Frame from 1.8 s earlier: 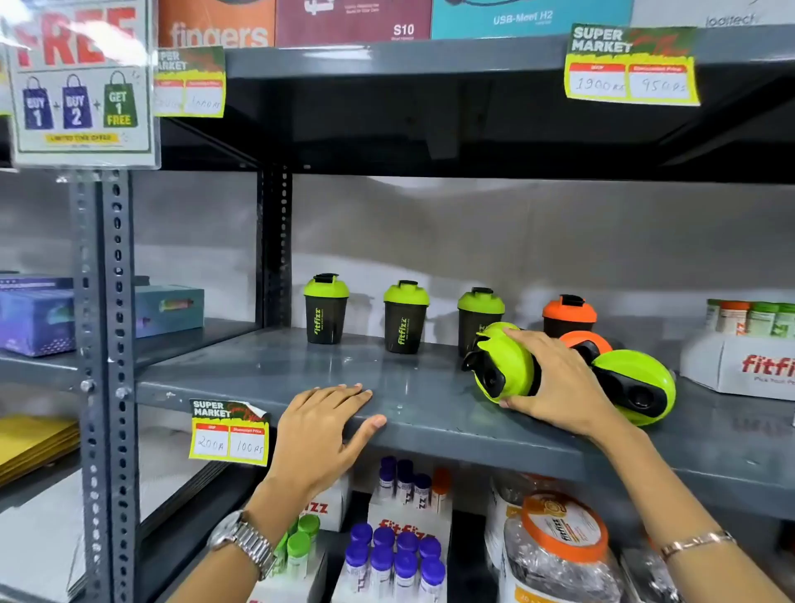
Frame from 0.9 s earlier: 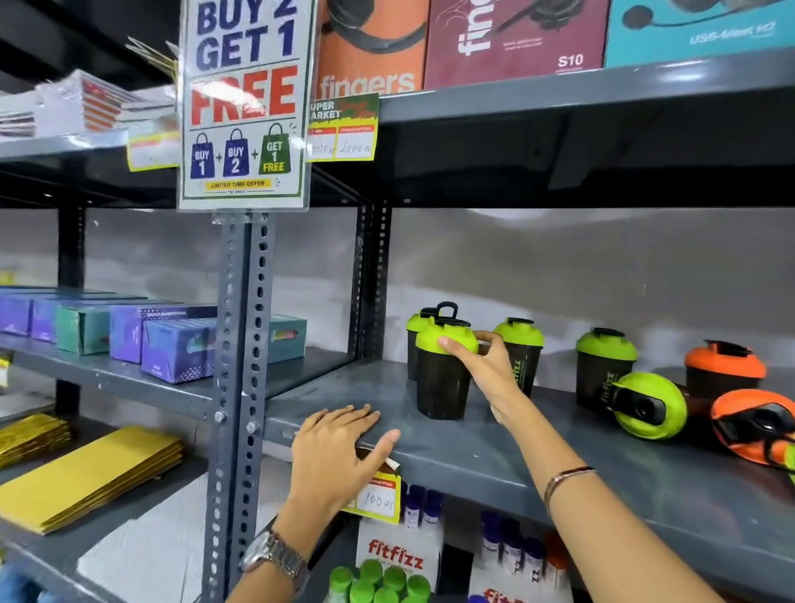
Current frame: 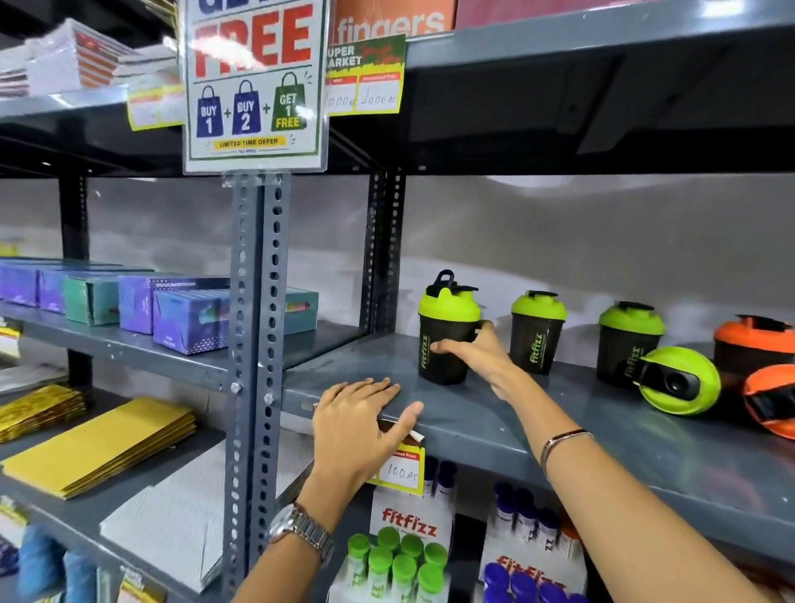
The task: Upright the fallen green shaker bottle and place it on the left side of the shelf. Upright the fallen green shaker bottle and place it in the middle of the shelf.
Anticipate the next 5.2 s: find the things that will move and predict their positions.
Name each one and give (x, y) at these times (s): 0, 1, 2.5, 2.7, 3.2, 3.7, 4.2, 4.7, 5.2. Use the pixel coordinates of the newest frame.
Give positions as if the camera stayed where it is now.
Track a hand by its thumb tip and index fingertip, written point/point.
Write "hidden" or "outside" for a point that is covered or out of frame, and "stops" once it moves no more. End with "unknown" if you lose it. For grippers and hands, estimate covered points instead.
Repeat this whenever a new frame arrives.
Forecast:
black shaker bottle with green lid: (678, 379) (678, 379) (584, 351) (551, 353) stops
left hand: (415, 401)/(396, 396) (416, 400)/(397, 396) (535, 442)/(503, 413) (529, 447)/(498, 418) (528, 444)/(499, 418) (529, 447)/(498, 420) (527, 450)/(499, 420) (527, 446)/(497, 421) (650, 462)/(607, 412)
right hand: (431, 346)/(465, 328) (429, 359)/(464, 335) (564, 348)/(590, 301) (545, 321)/(571, 309) (536, 345)/(575, 313) (537, 345)/(579, 323) (532, 355)/(569, 334) (534, 354)/(567, 335) (601, 373)/(638, 316)

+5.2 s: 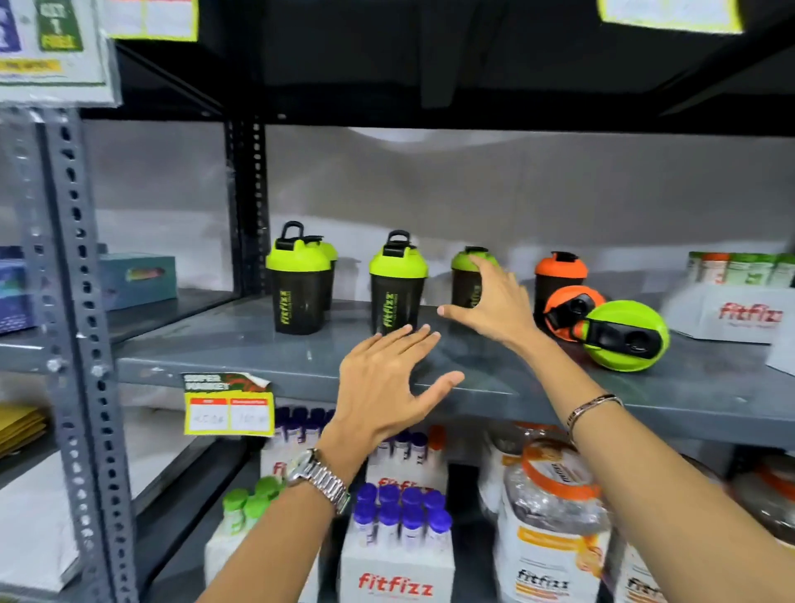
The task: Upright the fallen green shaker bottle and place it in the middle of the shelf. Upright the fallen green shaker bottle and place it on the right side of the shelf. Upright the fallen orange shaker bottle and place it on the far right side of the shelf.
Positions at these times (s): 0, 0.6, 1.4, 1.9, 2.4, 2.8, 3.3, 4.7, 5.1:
black shaker bottle with green lid: (624, 334) (632, 337) (538, 304) (488, 301) stops
black shaker bottle with orange lid: (574, 312) (574, 312) (574, 312) (574, 312) (574, 312) (574, 312) (574, 312) (595, 309) (605, 311)
left hand: (457, 370)/(436, 337) (515, 398)/(485, 375) (445, 366)/(423, 357) (434, 373)/(415, 362) (433, 374)/(416, 363) (434, 374)/(416, 362) (434, 373)/(416, 361) (558, 397)/(531, 377) (559, 396)/(533, 377)
right hand: (439, 307)/(470, 255) (605, 354)/(622, 301) (523, 262)/(547, 249) (482, 249)/(491, 257) (480, 310)/(505, 275) (481, 325)/(505, 286) (480, 331)/(500, 297) (591, 329)/(596, 277) (614, 273)/(631, 274)

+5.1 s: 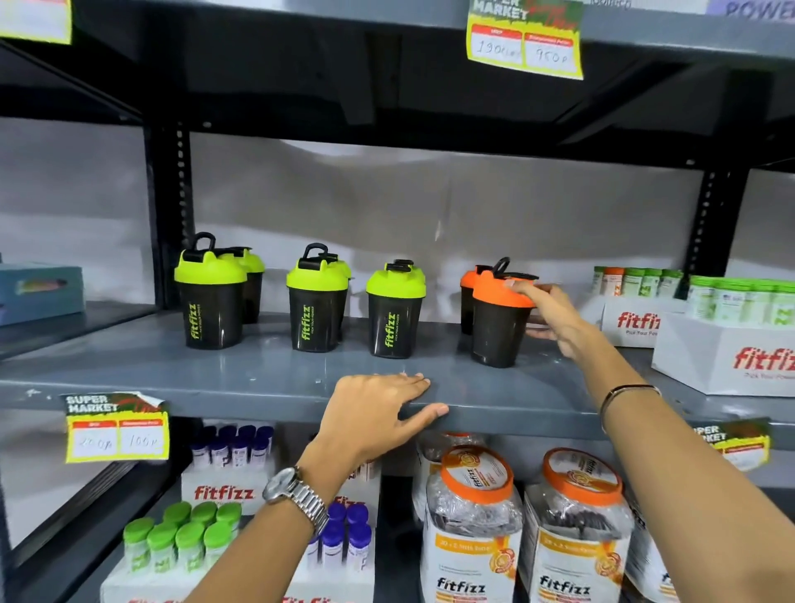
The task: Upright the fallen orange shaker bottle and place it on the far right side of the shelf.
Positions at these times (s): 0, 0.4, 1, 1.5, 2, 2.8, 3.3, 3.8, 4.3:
black shaker bottle with green lid: (395, 313) (395, 313) (395, 313) (395, 313) (395, 313) (397, 311) (412, 312) stops
left hand: (445, 402)/(430, 385) (446, 403)/(429, 388) (445, 403)/(429, 385) (442, 403)/(426, 386) (442, 404)/(425, 387) (421, 341)/(369, 317) (433, 337)/(385, 315) (268, 304)/(204, 271) (239, 322)/(186, 304)
right hand: (508, 284)/(526, 286) (479, 322)/(523, 305) (479, 320)/(518, 308) (477, 329)/(516, 315) (473, 338)/(510, 321) (468, 339)/(513, 318) (481, 339)/(521, 323) (364, 310)/(394, 280) (286, 328)/(343, 307)

